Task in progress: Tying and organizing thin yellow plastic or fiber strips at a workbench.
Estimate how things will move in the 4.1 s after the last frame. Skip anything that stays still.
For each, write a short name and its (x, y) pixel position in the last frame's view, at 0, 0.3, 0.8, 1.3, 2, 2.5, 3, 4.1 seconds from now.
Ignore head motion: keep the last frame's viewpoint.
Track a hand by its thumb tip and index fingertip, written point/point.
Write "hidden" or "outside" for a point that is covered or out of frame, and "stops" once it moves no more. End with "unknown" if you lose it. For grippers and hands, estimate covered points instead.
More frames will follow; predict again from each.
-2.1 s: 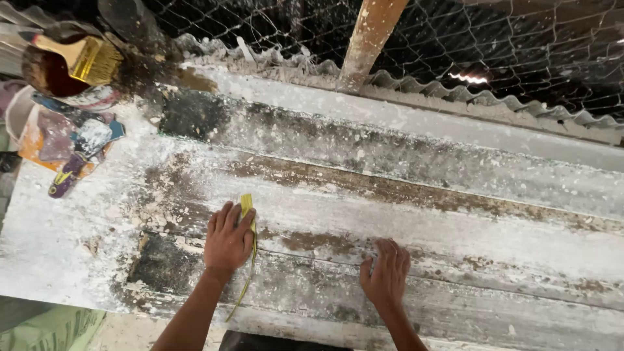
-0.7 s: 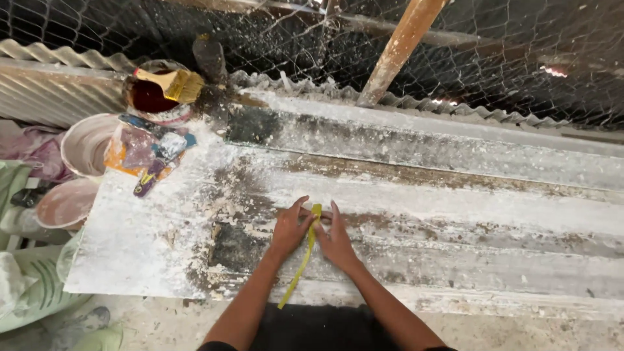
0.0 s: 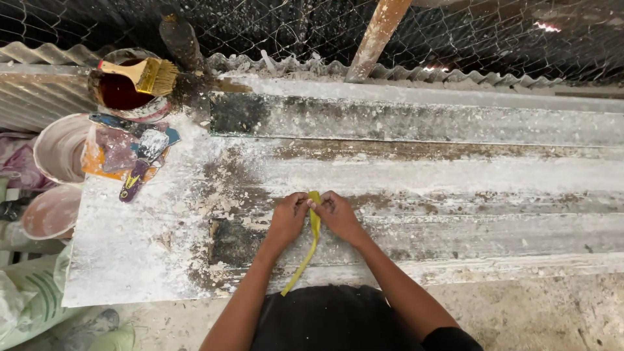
yellow plastic strip: (312, 249) (332, 231) (318, 244) (317, 246) (348, 179) (422, 168) (308, 243) (287, 268)
yellow plastic strip: hidden hidden hidden hidden (289, 189) (273, 190) (284, 184) (284, 184)
left hand: (308, 202)/(307, 198) (306, 201)/(303, 201) (311, 201)/(305, 201) (307, 208)/(301, 209) (265, 187)/(265, 192) (241, 160)/(239, 159) (311, 197)/(307, 183) (300, 190)/(300, 185)
right hand: (313, 206)/(317, 206) (312, 201)/(313, 195) (317, 202)/(315, 200) (310, 206)/(312, 207) (376, 177)/(375, 168) (439, 157)/(434, 160) (321, 189)/(325, 183) (318, 186)/(320, 178)

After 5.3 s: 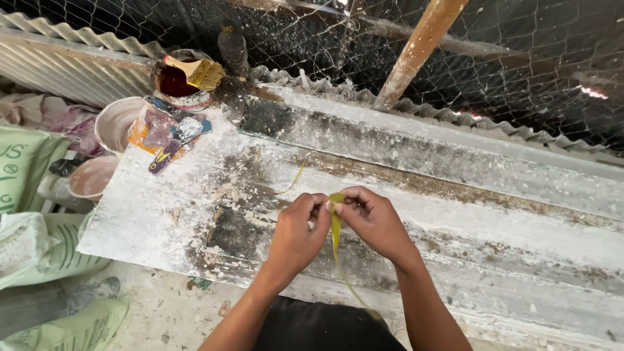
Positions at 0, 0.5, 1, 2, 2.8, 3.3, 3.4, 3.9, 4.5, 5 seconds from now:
yellow plastic strip: (337, 258) (337, 260) (496, 207) (350, 245) (351, 243) (351, 229) (351, 229) (455, 178) (452, 194) (382, 223)
yellow plastic strip: hidden hidden (288, 210) (321, 193) stops
yellow plastic strip: hidden hidden hidden hidden hidden hidden hidden (304, 176) (292, 192) (299, 183)
left hand: (329, 206)/(327, 202) (339, 204)/(336, 200) (256, 167)/(255, 171) (358, 209)/(359, 205) (358, 206)/(355, 204) (353, 203)/(350, 196) (353, 202)/(350, 196) (287, 167)/(287, 170) (288, 165)/(279, 153) (369, 234)/(373, 235)
right hand: (338, 207)/(333, 202) (347, 212)/(347, 209) (540, 205)/(537, 202) (365, 206)/(364, 200) (359, 206)/(354, 203) (357, 203)/(357, 201) (356, 203)/(357, 201) (506, 180)/(499, 181) (481, 180)/(475, 185) (390, 191)/(392, 204)

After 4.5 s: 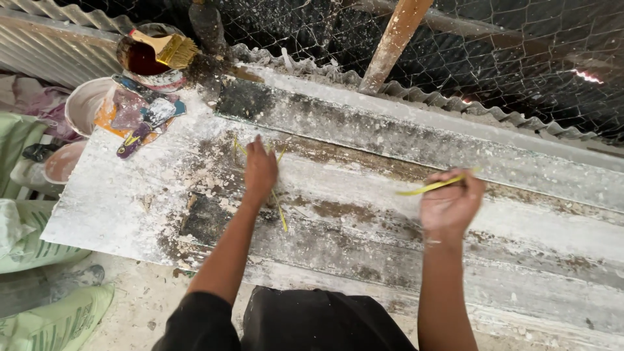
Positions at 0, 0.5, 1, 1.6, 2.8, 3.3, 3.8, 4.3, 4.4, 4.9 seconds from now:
yellow plastic strip: (437, 184) (364, 213) (341, 198) (340, 206) (356, 198) (365, 180) (331, 203) hidden hidden hidden
left hand: (272, 153)/(263, 140) (349, 225)/(354, 226) (338, 211)/(346, 224) (337, 215)/(341, 225) (318, 205)/(320, 203) (333, 224)/(336, 215) (344, 252)/(353, 248) (352, 268)/(358, 271) (354, 269)/(361, 272) (342, 269)/(357, 260)
right hand: (468, 170)/(461, 175) (375, 180)/(377, 193) (353, 194)/(339, 203) (347, 197)/(333, 202) (327, 213)/(319, 195) (351, 201)/(340, 197) (346, 231)/(336, 225) (355, 258)/(345, 254) (356, 263)/(345, 260) (348, 246)/(340, 251)

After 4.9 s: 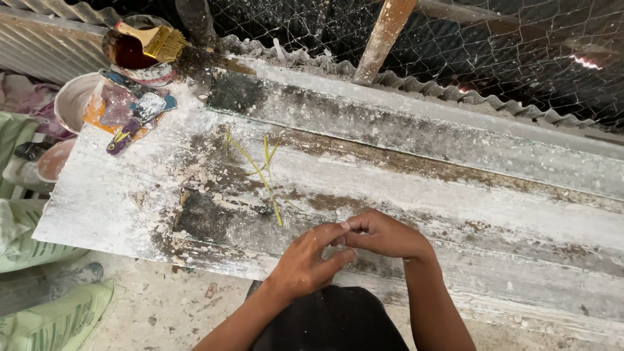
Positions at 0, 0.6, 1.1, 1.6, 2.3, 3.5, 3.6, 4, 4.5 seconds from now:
yellow plastic strip: hidden (328, 224) (334, 219) (344, 213) (330, 207) (341, 213) (352, 203) (340, 199) (344, 213)
left hand: (338, 262)/(352, 252) (331, 239)/(340, 234) (326, 208)/(331, 211) (337, 220)/(339, 212) (326, 214)/(329, 212) (347, 218)/(345, 200) (341, 218)/(343, 201) (322, 206)/(328, 209) (326, 216)/(328, 232)
right hand: (343, 239)/(336, 244) (331, 234)/(328, 232) (334, 220)/(337, 213) (345, 217)/(354, 218) (333, 217)/(331, 207) (358, 201)/(359, 201) (369, 195)/(369, 194) (347, 207)/(338, 206) (357, 218)/(352, 212)

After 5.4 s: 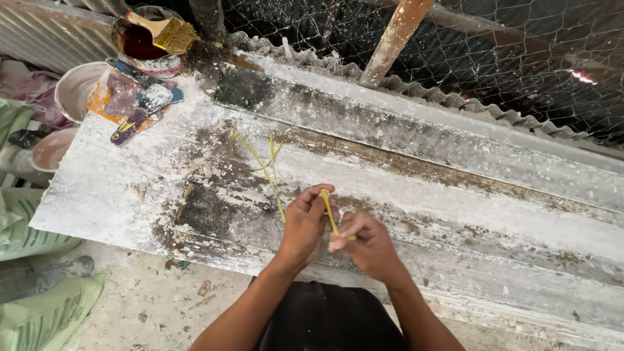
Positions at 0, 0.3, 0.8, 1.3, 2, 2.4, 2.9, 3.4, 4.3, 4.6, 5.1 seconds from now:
yellow plastic strip: (331, 214) (354, 209) (350, 209) (352, 206) (339, 209) (349, 212) (357, 211) (323, 209) (335, 180) stops
yellow plastic strip: (266, 172) (266, 172) (266, 172) (266, 172) (266, 172) (266, 172) (266, 172) (266, 172) (267, 164) (319, 184) (307, 222)
left hand: (327, 198)/(336, 191) (330, 222)/(343, 225) (346, 222)/(345, 223) (325, 215)/(337, 224) (317, 205)/(324, 204) (345, 233)/(352, 236) (332, 213)/(343, 223) (316, 197)/(311, 194) (281, 197)/(280, 189) (315, 234)/(329, 222) (311, 223)/(321, 228)
right hand: (342, 232)/(351, 237) (377, 197)/(375, 202) (370, 201)/(368, 206) (373, 201)/(372, 207) (363, 212)/(363, 216) (363, 213)/(362, 217) (373, 204)/(373, 209) (334, 222)/(340, 226) (354, 185)/(362, 176) (330, 188)/(318, 189) (340, 188)/(329, 197)

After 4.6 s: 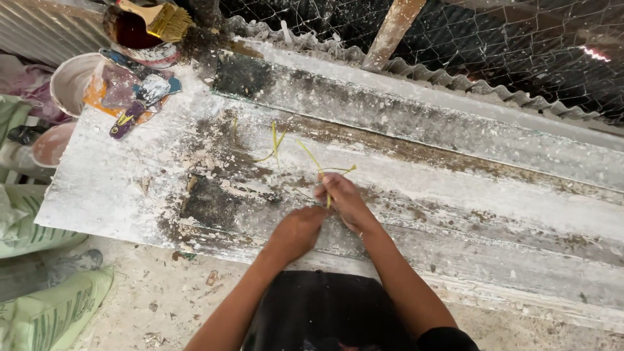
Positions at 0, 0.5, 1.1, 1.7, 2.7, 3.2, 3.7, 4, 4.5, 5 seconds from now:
yellow plastic strip: (321, 173) (318, 214) (273, 211) (250, 182) (266, 163) (272, 149) (252, 153) (252, 162) (252, 176) (252, 190)
left hand: (317, 222)/(330, 210) (312, 212)/(323, 216) (289, 206)/(292, 221) (280, 189)/(286, 200) (258, 179)/(259, 179) (279, 192)/(278, 196) (274, 201)/(274, 191) (278, 221)/(282, 217) (282, 219)/(285, 218) (277, 188)/(282, 193)
right hand: (330, 176)/(318, 177) (341, 176)/(330, 185) (320, 160)/(304, 167) (285, 170)/(273, 177) (303, 172)/(295, 165) (284, 180)/(274, 179) (286, 184)/(282, 184) (289, 217)/(279, 220) (288, 221)/(288, 224) (278, 194)/(280, 188)

